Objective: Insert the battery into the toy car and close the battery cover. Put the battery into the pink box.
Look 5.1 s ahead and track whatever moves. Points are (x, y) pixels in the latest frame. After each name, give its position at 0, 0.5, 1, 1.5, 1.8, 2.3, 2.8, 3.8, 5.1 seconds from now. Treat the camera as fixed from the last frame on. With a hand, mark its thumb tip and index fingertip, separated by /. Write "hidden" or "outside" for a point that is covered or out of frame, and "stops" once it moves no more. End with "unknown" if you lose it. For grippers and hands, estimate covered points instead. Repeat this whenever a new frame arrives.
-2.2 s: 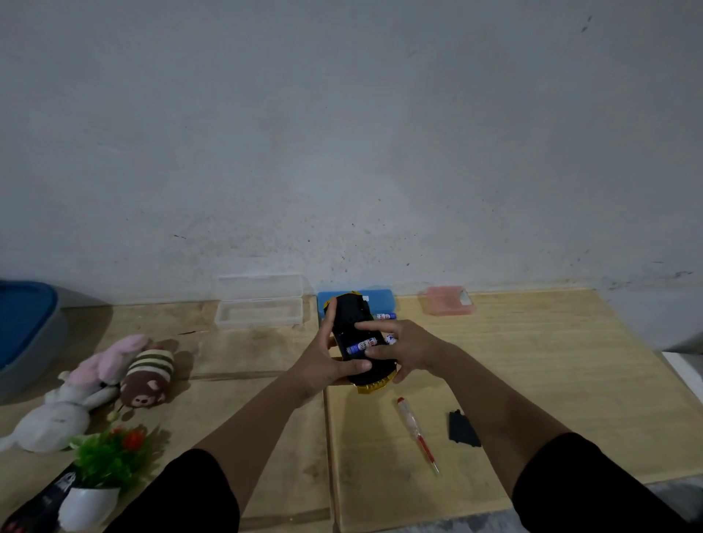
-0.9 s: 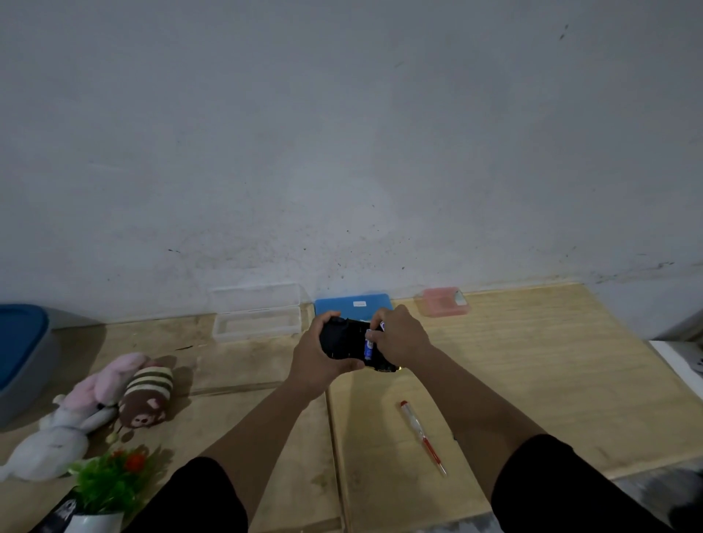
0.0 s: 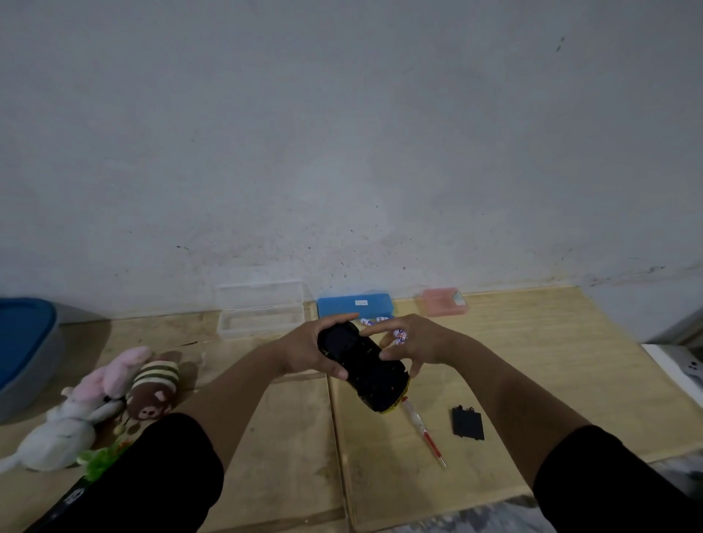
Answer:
gold toy car with black underside: (364, 366) (365, 354) (345, 370) (338, 371) (348, 374) (367, 401) (354, 421) (354, 413) (354, 413)
blue and white AA battery: (400, 336) (403, 346) (389, 338) (379, 324) (398, 354) (393, 369) (375, 396) hidden hidden
left hand: (348, 379)/(362, 320) (357, 336)/(335, 289) (350, 346)/(343, 308) (353, 354)/(330, 307) (356, 373)/(344, 330) (396, 406)/(326, 368) (384, 421)/(320, 404) (442, 315)/(427, 284) (437, 324)/(433, 293)
right hand: (378, 354)/(359, 331) (375, 352)/(367, 321) (360, 338)/(366, 298) (348, 319)/(350, 307) (367, 328)/(363, 318) (378, 377)/(369, 359) (365, 412)/(351, 389) (461, 306)/(447, 288) (466, 293)/(445, 280)

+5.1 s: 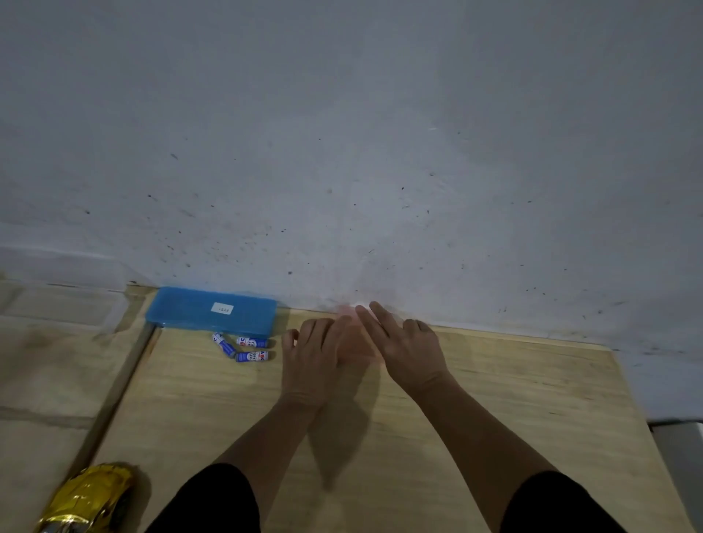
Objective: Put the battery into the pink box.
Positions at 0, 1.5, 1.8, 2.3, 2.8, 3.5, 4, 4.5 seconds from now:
blue and white AA battery: (253, 356) (253, 356) (253, 356) (253, 356) (242, 358) (227, 360) (262, 368) (258, 371)
left hand: (339, 367)/(337, 321) (341, 374)/(344, 328) (334, 385)/(337, 340) (193, 329)/(200, 292) (167, 334)/(192, 299) (157, 336)/(188, 296) (160, 343)/(190, 298) (167, 343)/(191, 299)
right hand: (392, 336)/(363, 306) (378, 354)/(375, 337) (376, 361)/(380, 341) (269, 369)/(259, 347) (213, 385)/(208, 357) (222, 365)/(226, 350) (257, 375)/(264, 361) (240, 392)/(220, 368)

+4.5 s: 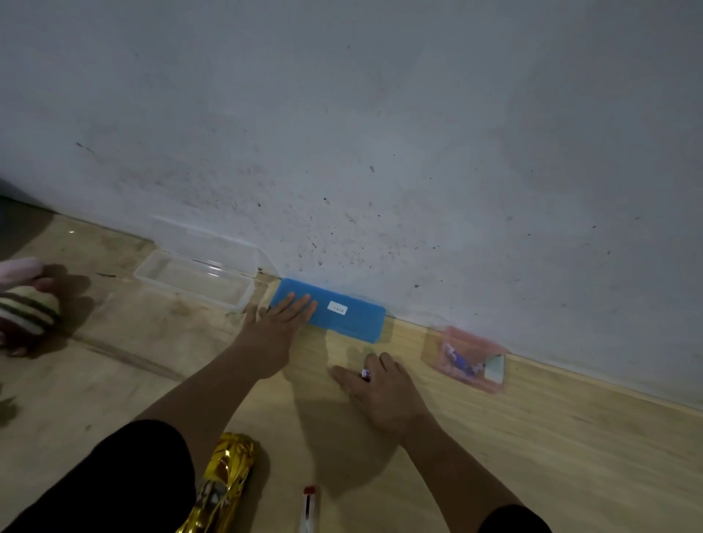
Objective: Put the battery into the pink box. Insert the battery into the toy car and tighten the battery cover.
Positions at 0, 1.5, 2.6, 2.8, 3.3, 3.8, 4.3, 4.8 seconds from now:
gold toy car with black underside: (222, 486) (186, 512) (153, 487) (168, 519) (238, 392) (291, 352) (283, 312) (240, 314)
blue and white AA battery: (365, 375) (274, 482) hidden hidden (322, 373) (368, 328) (370, 284) (248, 315)
left hand: (286, 332)/(311, 295) outside/(184, 440) (96, 527)/(132, 383) outside/(149, 411) (202, 427)/(156, 291) (258, 399)/(243, 257) (255, 357)/(248, 268) (211, 379)/(238, 272)
right hand: (347, 392)/(332, 365) (193, 505)/(238, 417) (175, 432)/(200, 366) (197, 448)/(219, 387) (242, 420)/(253, 320) (340, 376)/(297, 312) (323, 271)/(346, 289) (219, 259)/(237, 279)

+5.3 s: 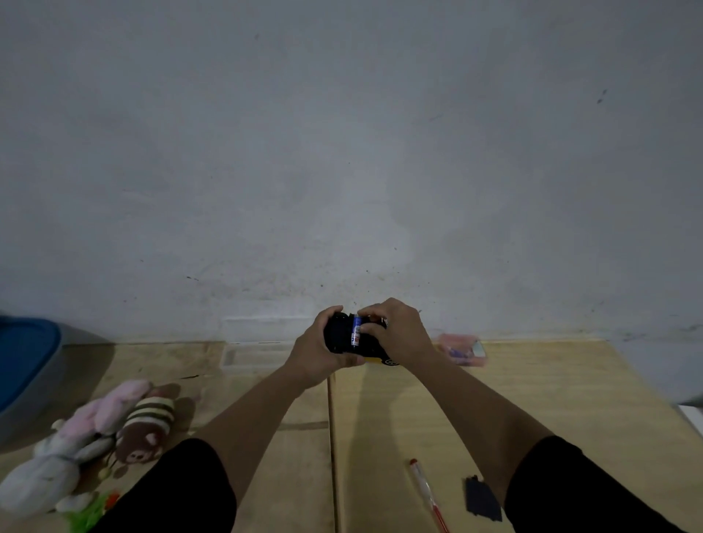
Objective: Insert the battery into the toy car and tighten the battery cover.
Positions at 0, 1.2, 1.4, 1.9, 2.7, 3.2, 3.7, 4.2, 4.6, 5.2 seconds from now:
gold toy car with black underside: (360, 336) (399, 338) (402, 337) (391, 327) (381, 326) (382, 330) (379, 323) stops
blue and white AA battery: (356, 331) (397, 326) (396, 330) (385, 322) (373, 319) (374, 319) (375, 320) (379, 323) (380, 324) (388, 323)
blue and white AA battery: hidden hidden hidden hidden (371, 332) (382, 331) (386, 327) (388, 323) (388, 324) (396, 326)
left hand: (364, 362)/(342, 307) (402, 361)/(380, 307) (403, 359)/(382, 304) (395, 351)/(375, 296) (379, 347)/(361, 298) (387, 353)/(369, 300) (383, 347)/(365, 296) (387, 350)/(370, 298) (388, 350)/(371, 298) (396, 348)/(377, 300)
right hand: (364, 323)/(360, 311) (400, 322)/(388, 319) (402, 322)/(387, 319) (397, 312)/(386, 305) (398, 306)/(386, 292) (392, 325)/(372, 319) (392, 331)/(388, 327) (388, 331)/(385, 295) (387, 327)/(381, 303) (391, 314)/(383, 295)

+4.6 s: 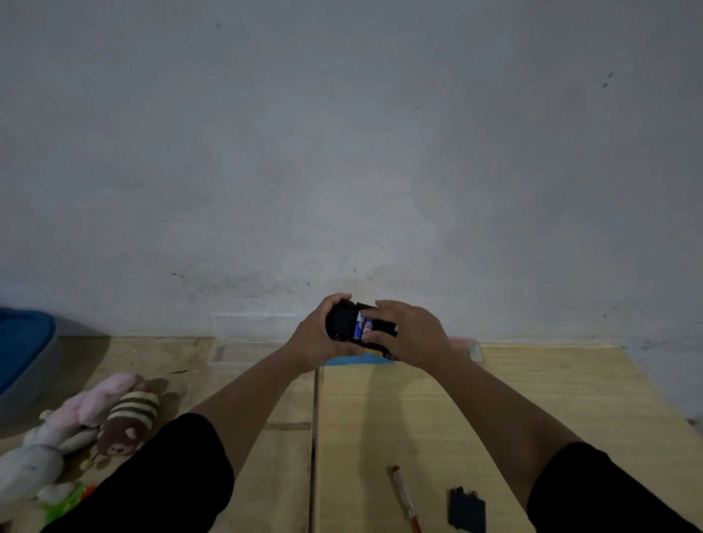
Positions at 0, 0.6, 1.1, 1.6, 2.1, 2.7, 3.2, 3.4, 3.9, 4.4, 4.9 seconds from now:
gold toy car with black underside: (362, 327) (363, 325) (365, 331) (362, 321) (369, 333) (361, 346) (373, 357) (383, 369) (423, 401) (421, 449) (428, 464)
black battery cover: (466, 509) (466, 509) (466, 509) (466, 509) (466, 509) (466, 509) (466, 509) (466, 509) (466, 509) (469, 510) (469, 453)
blue and white AA battery: (359, 326) (368, 326) (360, 327) (357, 320) (359, 327) (359, 331) (374, 344) (383, 354) (422, 389) (417, 436) (428, 452)
blue and white AA battery: (367, 327) (375, 329) (369, 329) (366, 321) (368, 330) (359, 340) (372, 353) (381, 364) (422, 399) (419, 446) (428, 461)
blue and white AA battery: hidden (379, 314) (377, 324) (375, 323) (378, 335) (361, 350) (370, 362) (379, 373) (423, 407) (421, 457) (430, 472)
left hand: (365, 354)/(352, 299) (373, 352)/(358, 302) (365, 355)/(352, 303) (362, 346)/(349, 297) (357, 356)/(356, 304) (360, 348)/(360, 301) (373, 376)/(370, 310) (385, 407)/(378, 322) (435, 444)/(406, 355) (435, 493)/(396, 406) (443, 510)/(400, 414)
right hand: (364, 330)/(362, 305) (369, 317)/(364, 297) (378, 323)/(374, 303) (367, 345)/(374, 296) (380, 319)/(367, 311) (363, 341)/(352, 299) (377, 352)/(377, 312) (388, 364)/(389, 323) (434, 392)/(447, 345) outside/(471, 450) (481, 450)/(487, 385)

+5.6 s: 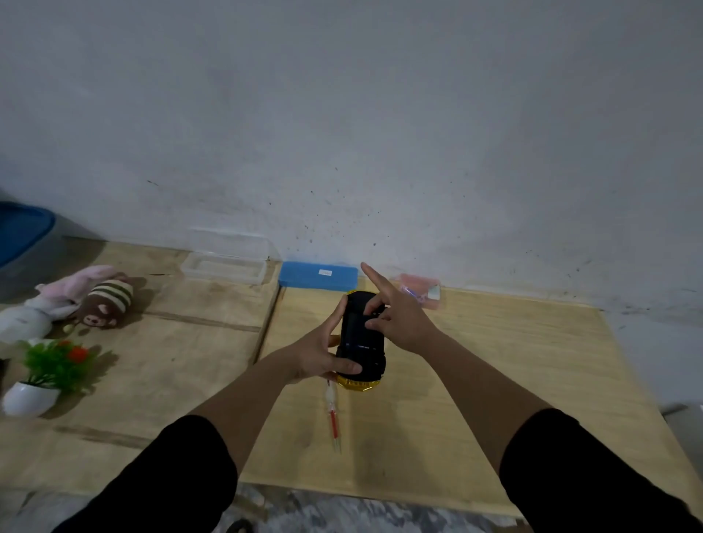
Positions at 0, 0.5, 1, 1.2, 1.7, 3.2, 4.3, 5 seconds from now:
gold toy car with black underside: (360, 340) (361, 336) (362, 325) (363, 326) (351, 326) (268, 363) (277, 346) (280, 341)
black battery cover: (366, 331) (366, 328) (366, 319) (367, 319) (352, 322) (277, 358) (286, 340) (289, 335)
red and clear screwdriver: (333, 414) (333, 414) (333, 414) (333, 414) (333, 414) (330, 309) (318, 288) (319, 285)
left hand: (364, 372)/(348, 296) (365, 366)/(350, 292) (365, 356)/(349, 283) (369, 356)/(349, 282) (352, 319)/(331, 274) (270, 357)/(274, 308) (276, 341)/(282, 292) (277, 337)/(284, 287)
right hand: (366, 323)/(361, 263) (367, 319)/(359, 260) (365, 310)/(361, 250) (360, 309)/(358, 251) (351, 308)/(355, 248) (329, 300)/(354, 252) (316, 279)/(338, 233) (317, 275)/(338, 229)

